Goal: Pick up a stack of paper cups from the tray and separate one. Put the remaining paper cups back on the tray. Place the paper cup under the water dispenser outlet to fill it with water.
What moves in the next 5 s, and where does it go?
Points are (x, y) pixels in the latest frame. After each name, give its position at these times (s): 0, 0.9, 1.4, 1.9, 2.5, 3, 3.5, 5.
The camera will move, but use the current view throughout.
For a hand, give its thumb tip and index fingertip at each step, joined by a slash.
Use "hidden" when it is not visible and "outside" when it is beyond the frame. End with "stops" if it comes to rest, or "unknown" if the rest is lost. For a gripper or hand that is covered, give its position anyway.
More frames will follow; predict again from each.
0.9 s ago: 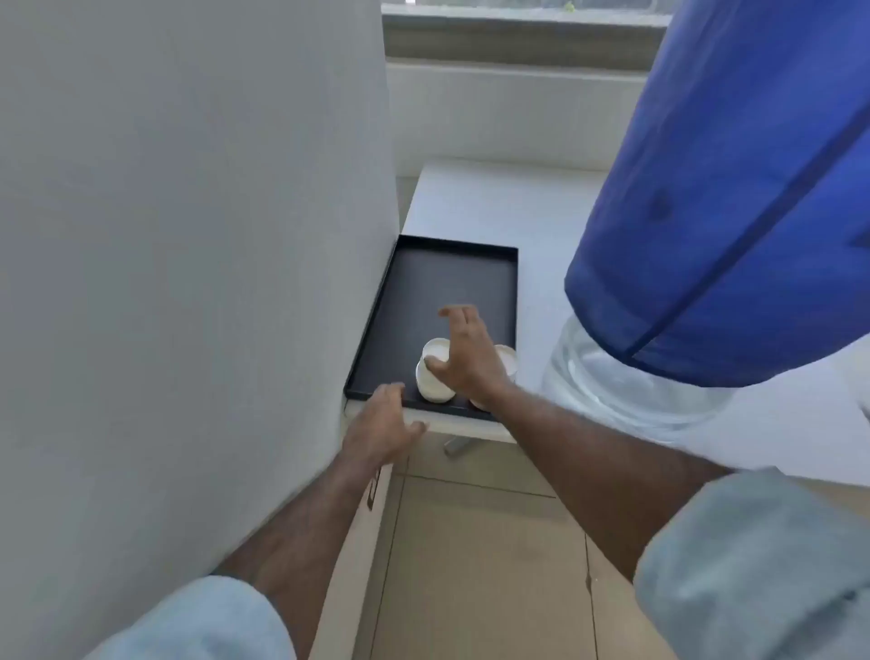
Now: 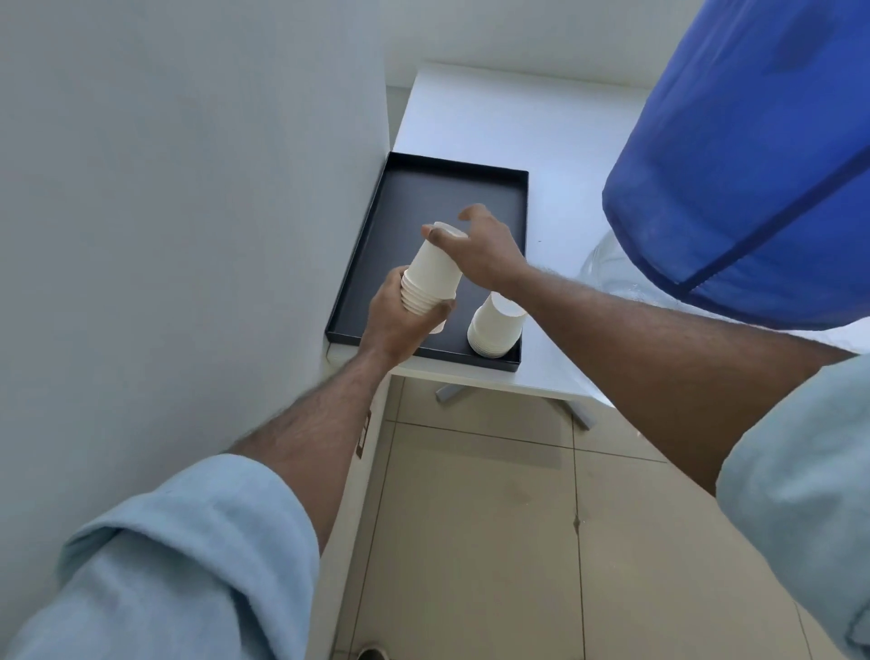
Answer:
stack of white paper cups: (430, 276) (444, 318) (420, 312) (445, 290) (437, 316) stops
white paper cup: hidden (467, 251) (540, 264) (595, 472) (653, 528) (646, 496) (649, 453) (640, 451)
left hand: (452, 302)/(423, 278) (458, 330)/(447, 324) (442, 322)/(421, 316) (465, 312)/(425, 284) (451, 354)/(392, 317) (637, 469)/(647, 483) (673, 467)/(677, 423) (678, 420)/(679, 435)
right hand: (425, 225)/(460, 215) (437, 240)/(451, 243) (555, 217)/(540, 236) (625, 463)/(585, 459) (670, 541)/(627, 513) (641, 515)/(629, 486) (622, 472)/(644, 442) (617, 470)/(642, 432)

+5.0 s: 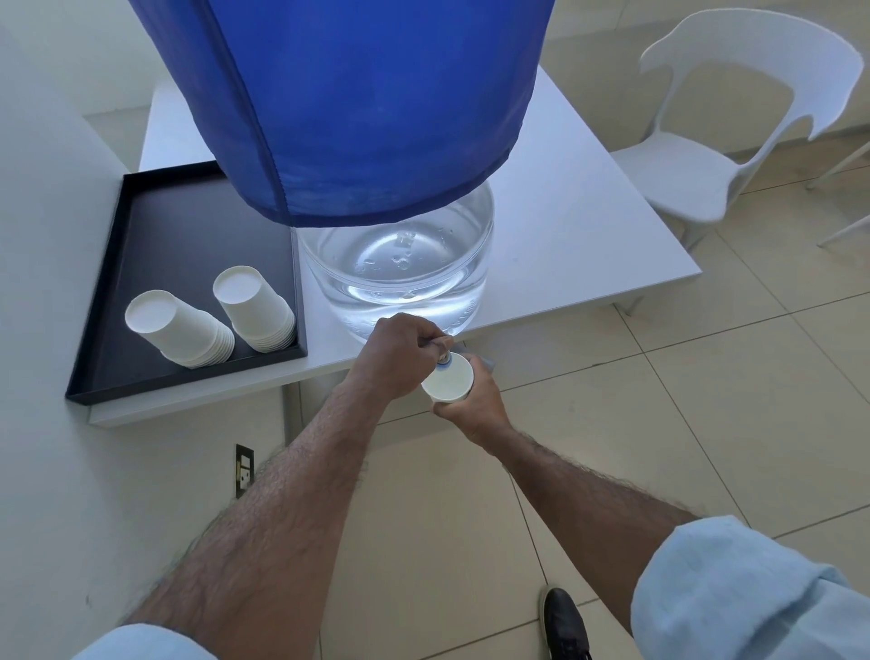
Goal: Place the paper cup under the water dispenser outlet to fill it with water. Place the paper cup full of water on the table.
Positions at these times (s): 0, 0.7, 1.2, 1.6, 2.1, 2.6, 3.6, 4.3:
white paper cup: (449, 380) (449, 377) (449, 378) (451, 377) (452, 379) (454, 379) (479, 386) (537, 285)
left hand: (444, 338)/(449, 352) (447, 336)/(450, 347) (447, 336)/(453, 346) (448, 335)/(452, 346) (448, 337)/(451, 345) (447, 342)/(452, 353) (417, 407)/(414, 372) (400, 424)/(394, 393)
right hand: (433, 408)/(446, 361) (438, 407)/(447, 360) (436, 407)/(446, 361) (439, 409)/(448, 360) (439, 408)/(450, 364) (440, 409)/(452, 365) (465, 414)/(480, 371) (509, 311)/(541, 273)

